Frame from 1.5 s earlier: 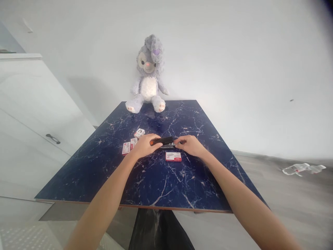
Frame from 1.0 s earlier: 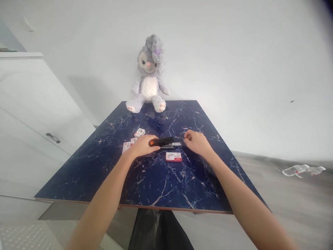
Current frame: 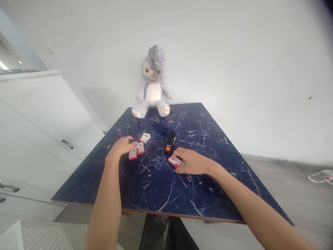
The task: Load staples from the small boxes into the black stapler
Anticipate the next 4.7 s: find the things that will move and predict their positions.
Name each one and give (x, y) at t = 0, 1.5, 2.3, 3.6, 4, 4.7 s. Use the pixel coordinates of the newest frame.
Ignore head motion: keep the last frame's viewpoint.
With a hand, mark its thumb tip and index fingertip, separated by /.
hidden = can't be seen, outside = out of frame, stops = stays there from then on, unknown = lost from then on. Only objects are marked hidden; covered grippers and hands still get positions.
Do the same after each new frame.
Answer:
black stapler with orange button: (171, 142) (171, 142) (172, 144) (172, 145) (172, 143) (214, 124)
red and white staple box: (133, 153) (162, 148) (163, 150) (165, 150) (166, 149) hidden
small white staple box: (145, 138) (145, 138) (145, 138) (165, 140) (166, 140) hidden
left hand: (137, 141)/(134, 139) (167, 158)/(166, 134) (168, 162)/(168, 135) (164, 146)/(162, 134) (168, 160)/(166, 137) unknown
right hand: (177, 170)/(174, 160) (173, 145)/(174, 139) (173, 150)/(178, 149) (173, 150)/(178, 149) (174, 150)/(178, 148) (215, 128)/(216, 126)

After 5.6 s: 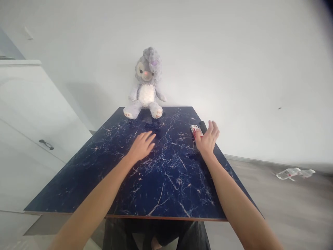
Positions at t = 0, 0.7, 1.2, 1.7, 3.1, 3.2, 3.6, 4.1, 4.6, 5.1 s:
black stapler with orange button: (203, 128) (203, 128) (203, 128) (203, 128) (203, 128) (203, 128) (203, 128) (203, 129) (187, 130) (133, 130)
red and white staple box: (197, 132) (197, 132) (197, 132) (197, 132) (197, 132) (197, 132) (198, 132) (199, 133) (179, 134) (126, 133)
small white staple box: (194, 128) (194, 128) (194, 128) (194, 128) (194, 128) (194, 128) (194, 128) (195, 127) (177, 128) (155, 128)
left hand: (155, 143)/(158, 134) (151, 142)/(150, 135) (151, 142)/(150, 136) (151, 142)/(149, 135) (151, 142)/(150, 138) (151, 142)/(150, 138) (146, 135)/(141, 145) (147, 137)/(148, 144) (148, 137)/(151, 140) (127, 134)/(127, 130)
right hand: (199, 130)/(209, 121) (173, 141)/(175, 131) (174, 141)/(173, 136) (174, 141)/(173, 134) (173, 141)/(173, 137) (173, 141)/(173, 137) (186, 130)/(187, 123) (207, 130)/(206, 133) (185, 132)/(186, 135) (132, 136)/(136, 134)

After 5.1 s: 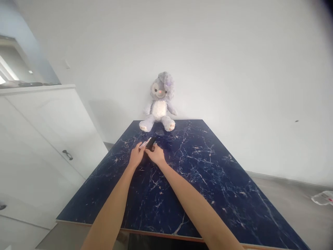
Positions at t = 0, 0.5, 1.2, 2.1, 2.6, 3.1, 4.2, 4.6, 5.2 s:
red and white staple box: (144, 145) (143, 146) (143, 146) (136, 144) (137, 143) (141, 144) (142, 144) stops
small white staple box: (170, 140) (148, 140) (149, 139) (149, 140) (149, 140) (149, 140) hidden hidden hidden
left hand: (145, 146)/(144, 142) (146, 150)/(142, 142) (146, 149)/(142, 142) (132, 144)/(133, 143) (135, 145)/(134, 142) (137, 144)/(137, 142) (138, 144)/(139, 141) stops
right hand: (149, 148)/(153, 146) (158, 147)/(158, 137) (160, 145)/(158, 139) (160, 142)/(159, 136) (163, 139)/(162, 138) (160, 137)/(159, 135) (147, 141)/(147, 139) (149, 139)/(148, 140) (148, 138)/(147, 140)

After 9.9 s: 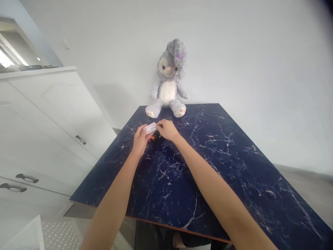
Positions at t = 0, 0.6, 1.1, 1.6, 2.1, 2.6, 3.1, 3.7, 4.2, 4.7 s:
red and white staple box: (150, 128) (138, 136) stops
red and white staple box: hidden hidden hidden (148, 131) (169, 140) (176, 143) (177, 142) (176, 147) stops
strip of metal staples: hidden (160, 125) (164, 127) hidden hidden hidden hidden (186, 143) (185, 145) (183, 147)
left hand: (147, 128)/(147, 126) (137, 134)/(135, 133) (151, 139)/(149, 134) (147, 131)/(149, 130) (166, 141)/(168, 134) (172, 143)/(173, 139) (172, 143)/(174, 139) (173, 145)/(174, 143) stops
right hand: (157, 127)/(155, 128) (161, 129)/(160, 126) (165, 130)/(165, 128) (170, 131)/(168, 131) (170, 135)/(170, 132) (185, 138)/(182, 137) (191, 141)/(185, 139) (189, 145)/(189, 146) (188, 148)/(183, 147) (188, 148)/(182, 147)

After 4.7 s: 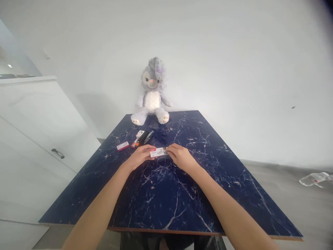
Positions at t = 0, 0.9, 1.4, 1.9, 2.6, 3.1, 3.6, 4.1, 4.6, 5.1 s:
black stapler with orange button: (145, 139) (145, 139) (145, 139) (145, 138) (143, 138) (144, 139) (170, 158) stops
red and white staple box: (158, 152) (160, 149) (160, 146) (127, 141) hidden hidden (149, 154) (134, 154) (141, 152) (147, 151)
small white staple box: (140, 134) (140, 134) (140, 134) (140, 134) (140, 134) (149, 130) (159, 152) (161, 152) (154, 152) (155, 154)
left hand: (155, 150)/(156, 148) (155, 149)/(158, 146) (154, 147)/(156, 141) (130, 143)/(129, 137) (130, 138)/(129, 135) (144, 134)/(148, 133) (153, 157)/(157, 150) (157, 151)/(161, 147) (151, 151)/(156, 147) (147, 148)/(147, 141)
right hand: (169, 150)/(164, 150) (169, 147)/(170, 145) (166, 147)/(164, 143) (152, 137)/(152, 128) (152, 139)/(150, 128) (150, 141)/(147, 133) (174, 163)/(177, 158) stops

